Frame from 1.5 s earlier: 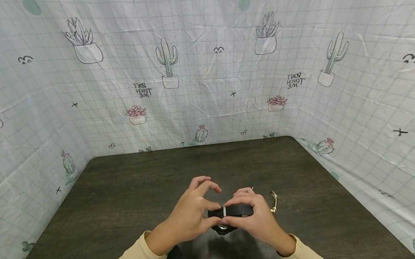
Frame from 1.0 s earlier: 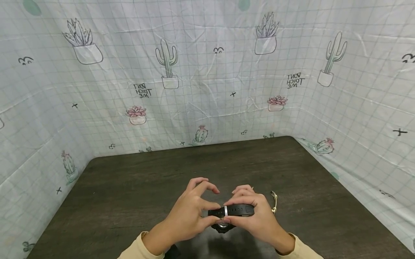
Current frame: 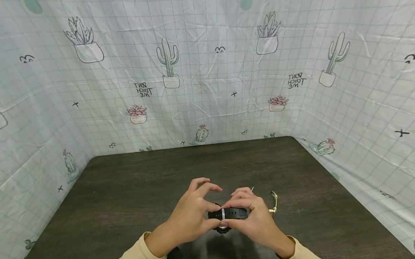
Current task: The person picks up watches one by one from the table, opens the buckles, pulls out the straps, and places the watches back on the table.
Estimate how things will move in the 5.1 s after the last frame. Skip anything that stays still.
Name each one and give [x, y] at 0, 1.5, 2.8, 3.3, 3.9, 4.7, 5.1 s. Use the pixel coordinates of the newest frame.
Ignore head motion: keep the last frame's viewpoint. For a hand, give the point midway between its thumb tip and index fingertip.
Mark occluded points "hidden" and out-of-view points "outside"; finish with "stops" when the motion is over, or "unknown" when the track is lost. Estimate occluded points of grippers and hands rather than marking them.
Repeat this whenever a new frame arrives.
chunky black watch with silver buckle: [224, 219] [223, 218] [219, 219] [220, 218] [219, 218] stops

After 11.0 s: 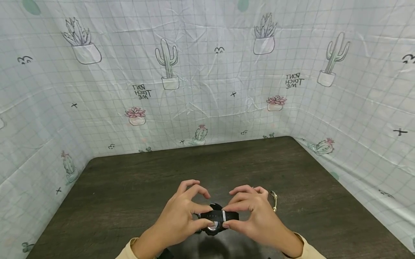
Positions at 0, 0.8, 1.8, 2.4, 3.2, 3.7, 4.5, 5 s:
chunky black watch with silver buckle: [215, 221] [215, 219] [217, 223] [223, 223] [225, 227] [226, 227] [223, 225] [222, 223]
left hand: [217, 219] [217, 218] [218, 221] [226, 221] [227, 222] [227, 221] [225, 221] [223, 220]

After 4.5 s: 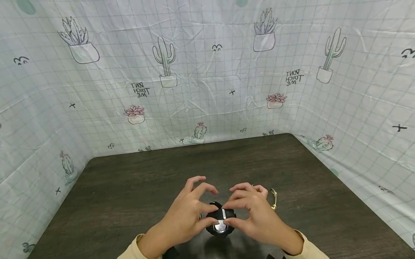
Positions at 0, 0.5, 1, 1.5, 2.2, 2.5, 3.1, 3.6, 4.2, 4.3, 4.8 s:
chunky black watch with silver buckle: [220, 223] [219, 221] [218, 222] [218, 225] [218, 223] [217, 220] [217, 221] [217, 219] [224, 233] [227, 234] [244, 231]
left hand: [222, 218] [220, 218] [218, 219] [218, 220] [217, 218] [217, 217] [215, 217] [210, 217] [213, 213] [216, 212] [234, 209]
right hand: [225, 218] [224, 218] [221, 219] [223, 220] [223, 218] [223, 216] [223, 216] [230, 212] [239, 209] [242, 209] [258, 203]

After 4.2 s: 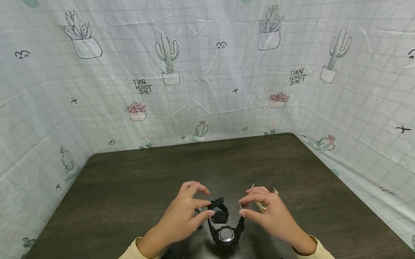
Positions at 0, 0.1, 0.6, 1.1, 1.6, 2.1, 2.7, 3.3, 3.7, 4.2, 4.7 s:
chunky black watch with silver buckle: [226, 232] [230, 232] [248, 229] [255, 226] [249, 221] [245, 214] [241, 204] [240, 202] [237, 204] [235, 207] [233, 212]
slim black watch: [220, 214] [220, 214] [220, 214] [220, 214] [220, 214] [220, 214] [220, 214] [220, 214] [223, 217] [218, 224] [217, 227]
left hand: [216, 211] [219, 210] [236, 208] [240, 203] [232, 200] [230, 194] [228, 191] [220, 193] [215, 204] stops
right hand: [242, 208] [245, 208] [261, 202] [261, 193] [253, 190] [251, 191] [251, 188] [248, 187] [242, 188] [235, 193] [229, 200]

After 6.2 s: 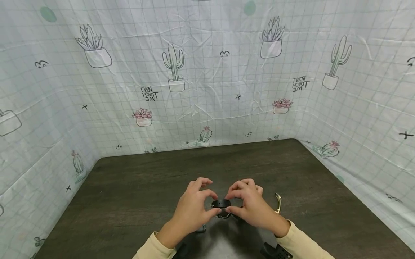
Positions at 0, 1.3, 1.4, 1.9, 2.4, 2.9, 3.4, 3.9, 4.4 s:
slim black watch: [222, 209] [222, 213] [221, 214] [221, 215] [222, 218] [225, 217] [225, 217] [225, 217] [220, 222]
right hand: [228, 207] [227, 214] [227, 214] [228, 214] [229, 218] [232, 220] [233, 220] [232, 221] [224, 217]

